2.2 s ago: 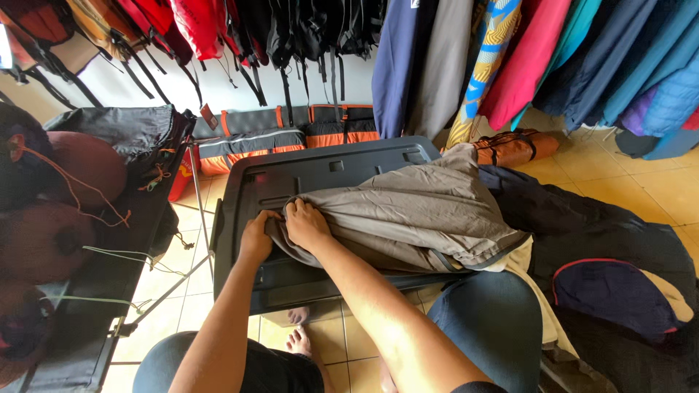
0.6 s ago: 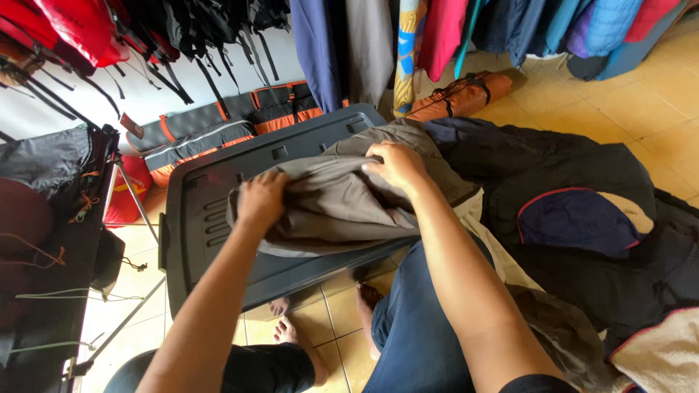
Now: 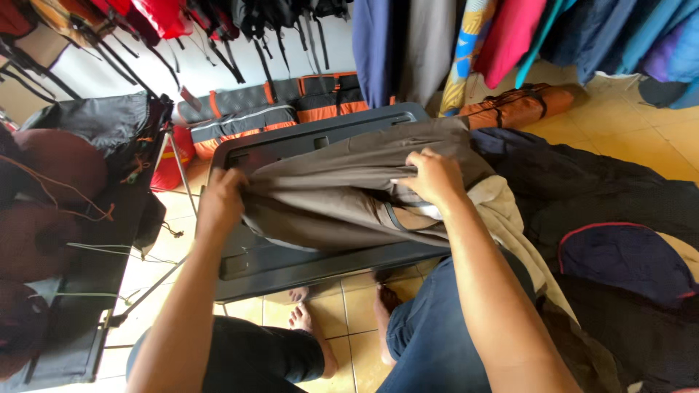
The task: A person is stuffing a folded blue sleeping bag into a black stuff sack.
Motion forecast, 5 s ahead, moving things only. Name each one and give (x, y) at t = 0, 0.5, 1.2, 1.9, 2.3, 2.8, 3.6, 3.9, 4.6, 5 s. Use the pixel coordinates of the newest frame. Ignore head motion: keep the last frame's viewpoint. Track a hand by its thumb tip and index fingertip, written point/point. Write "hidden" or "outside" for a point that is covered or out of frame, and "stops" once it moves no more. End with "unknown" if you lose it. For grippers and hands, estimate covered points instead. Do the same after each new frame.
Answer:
brown sleeping bag with cream lining: (371, 191) (371, 195) (376, 192) (372, 195) (388, 190) (334, 147) (315, 168) (323, 170) (311, 176) (303, 178)
left hand: (234, 188)/(245, 182) (379, 202)/(375, 180) (302, 157)/(305, 160) (278, 219)/(264, 165) (292, 208)/(292, 202) (194, 193)/(191, 182) (271, 233)/(264, 190) (202, 206)/(201, 195) (204, 211)/(196, 188) (223, 222)/(210, 184)
right hand: (401, 180)/(407, 164) (398, 148)/(407, 167) (354, 182)/(364, 163) (383, 220)/(391, 175) (410, 208)/(402, 177) (304, 130)/(301, 122) (393, 209)/(379, 149) (394, 160)/(391, 153) (403, 142)/(407, 138) (411, 219)/(411, 162)

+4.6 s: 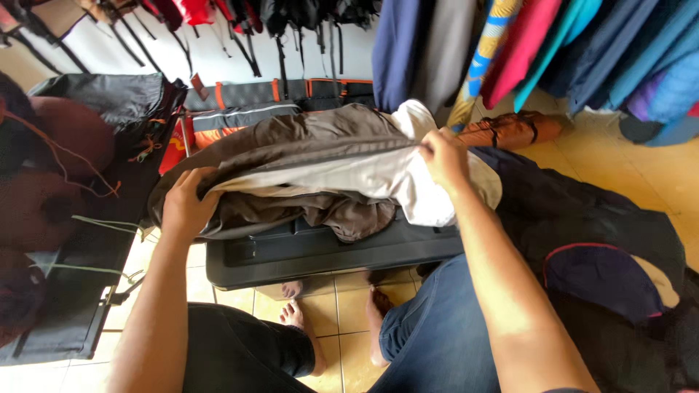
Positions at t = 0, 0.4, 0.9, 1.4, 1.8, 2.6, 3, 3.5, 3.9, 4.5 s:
brown sleeping bag with cream lining: (328, 172) (320, 173) (336, 174) (326, 176) (328, 175) (325, 166) (325, 165) (304, 171) (300, 167) (307, 164)
left hand: (219, 196)/(215, 171) (237, 208)/(230, 169) (288, 210)/(300, 171) (251, 220)/(258, 192) (264, 223)/(260, 193) (163, 212)/(177, 187) (212, 228)/(198, 195) (181, 184)/(181, 187) (161, 173)/(164, 166) (161, 174)/(165, 178)
right hand: (417, 150)/(421, 147) (417, 224)/(421, 171) (366, 154)/(360, 144) (392, 179)/(385, 161) (410, 196)/(411, 173) (248, 193)/(240, 184) (295, 158)/(297, 150) (192, 226)/(209, 212) (190, 204)/(199, 200) (181, 181)/(194, 185)

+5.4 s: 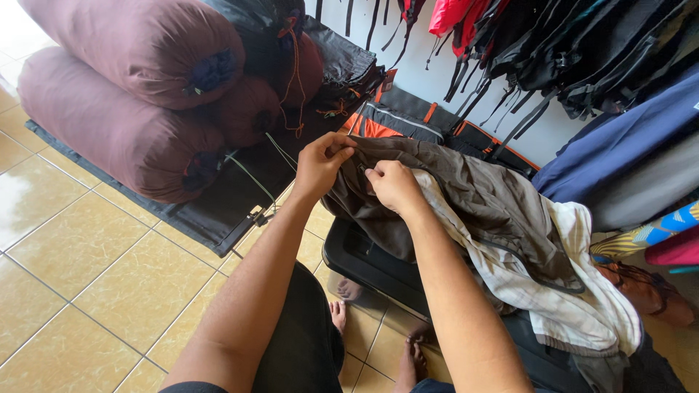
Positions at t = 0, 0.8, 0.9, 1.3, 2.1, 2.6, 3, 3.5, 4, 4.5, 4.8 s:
brown sleeping bag with cream lining: (486, 229) (479, 232) (480, 233) (482, 234) (488, 233) (485, 232) (485, 228) (476, 230) (484, 235) (475, 230) (470, 233)
left hand: (352, 148)/(353, 143) (330, 135)/(323, 141) (330, 135)/(322, 141) (329, 132)/(325, 130) (369, 182)/(383, 174) (346, 174)/(365, 167) (382, 207)/(400, 179) (392, 202)/(398, 195) (391, 178)/(397, 172) (370, 184)/(378, 177) (369, 207)/(380, 184)
right hand: (368, 170)/(370, 181) (379, 183)/(381, 189) (387, 187)/(389, 194) (399, 189)/(398, 198) (390, 189)/(394, 202) (421, 213)/(423, 222) (427, 203)/(427, 211) (415, 218)/(418, 223) (492, 266)/(488, 267) (577, 240)/(595, 241) (522, 273)/(532, 259)

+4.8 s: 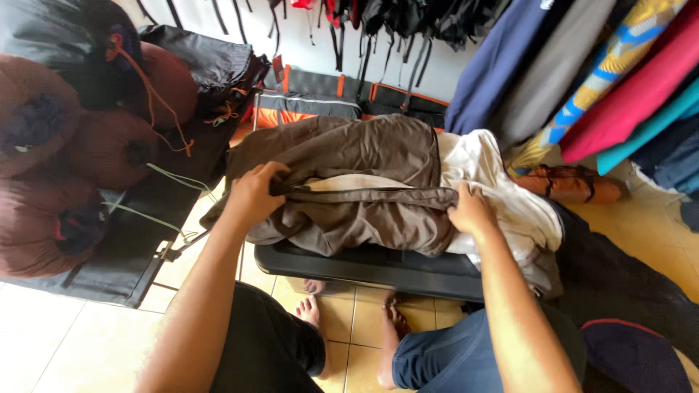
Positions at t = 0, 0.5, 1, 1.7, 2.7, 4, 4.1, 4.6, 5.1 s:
left hand: (282, 199)/(284, 172) (298, 212)/(298, 182) (296, 180)/(293, 184) (290, 179)/(280, 188) (327, 210)/(320, 190) (327, 205)/(325, 196) (315, 193)/(315, 189) (330, 216)/(322, 184) (313, 214)/(320, 188)
right hand: (448, 207)/(453, 191) (329, 200)/(332, 188) (314, 197)/(320, 179) (311, 195)/(314, 194) (335, 194)/(338, 200) (392, 167)/(391, 164) (399, 159)/(398, 154) (403, 179)/(400, 175) (412, 195)/(420, 171)

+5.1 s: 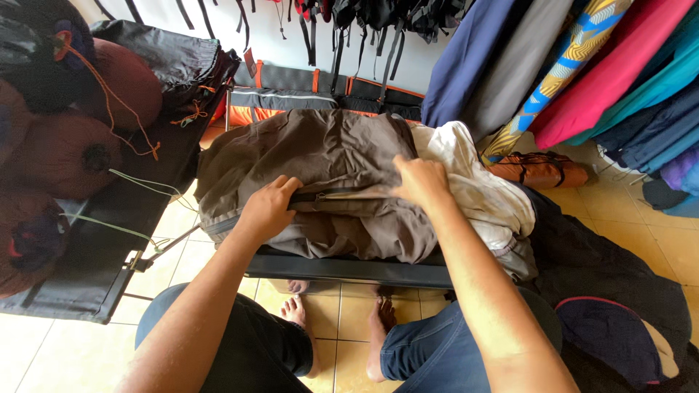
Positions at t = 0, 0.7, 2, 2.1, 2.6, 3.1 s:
left hand: (292, 215)/(299, 188) (286, 210)/(288, 188) (317, 223)/(313, 210) (319, 223)/(315, 207) (325, 213)/(320, 210) (314, 206)/(305, 205)
right hand: (391, 191)/(398, 166) (392, 231)/(399, 198) (324, 223)/(329, 215) (325, 216)/(332, 213) (327, 201)/(333, 205) (328, 202)/(338, 209)

